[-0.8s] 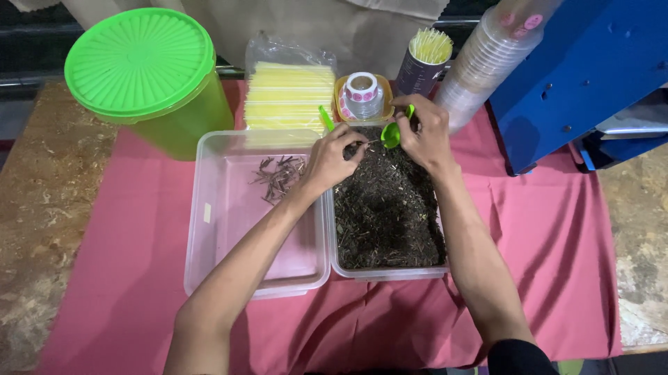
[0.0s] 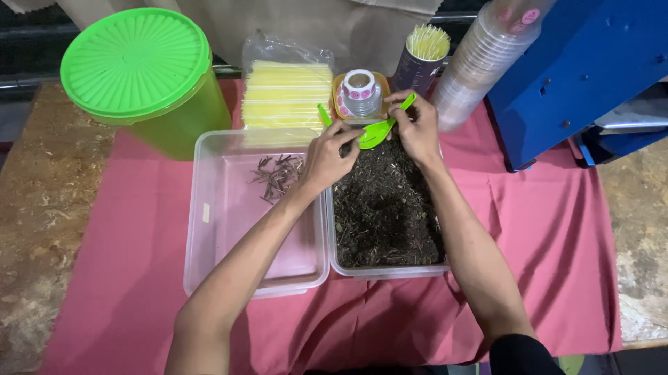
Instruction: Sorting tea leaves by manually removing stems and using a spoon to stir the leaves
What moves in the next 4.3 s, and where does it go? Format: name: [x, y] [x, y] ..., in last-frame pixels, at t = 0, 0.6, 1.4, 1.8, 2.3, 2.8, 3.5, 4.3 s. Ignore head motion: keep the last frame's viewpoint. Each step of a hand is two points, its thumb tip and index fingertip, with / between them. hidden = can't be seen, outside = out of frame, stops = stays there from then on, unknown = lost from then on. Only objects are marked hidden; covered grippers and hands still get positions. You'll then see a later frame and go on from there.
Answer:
green plastic spoon: [385, 125] [394, 121] [395, 120] [393, 123] [393, 125] [389, 124] [348, 129] [354, 138]
small brown tea stem: hidden hidden [368, 134] [355, 133] [290, 164] hidden hidden hidden
left hand: [356, 141]/[363, 135] [359, 145]/[366, 137] [359, 138]/[363, 133] [348, 138]/[351, 129] [289, 160]/[291, 158] [302, 155]/[306, 154] [317, 145]/[315, 141] [329, 166]/[328, 158]
right hand: [394, 109]/[387, 100] [405, 103]/[400, 95] [407, 102]/[402, 95] [405, 105]/[399, 97] [404, 107]/[398, 100] [402, 108]/[395, 100] [356, 123]/[350, 117] [356, 128]/[352, 124]

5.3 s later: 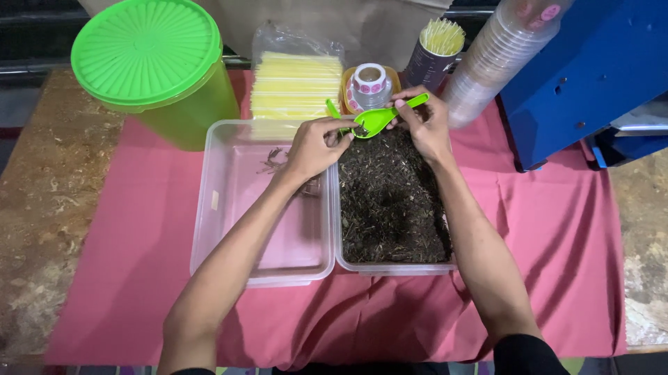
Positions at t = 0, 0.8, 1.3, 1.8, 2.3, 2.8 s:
green plastic spoon: [385, 116] [374, 124] stops
left hand: [349, 139]/[359, 126] [355, 138]/[355, 135] [353, 141]/[360, 136] [354, 140]/[346, 134] [352, 143]/[360, 138] [359, 136]/[357, 128]
right hand: [394, 101]/[391, 95] [380, 111]/[376, 106] [386, 107]/[382, 101] [384, 107]/[381, 102] [383, 109]/[379, 104] [379, 112]/[378, 111]

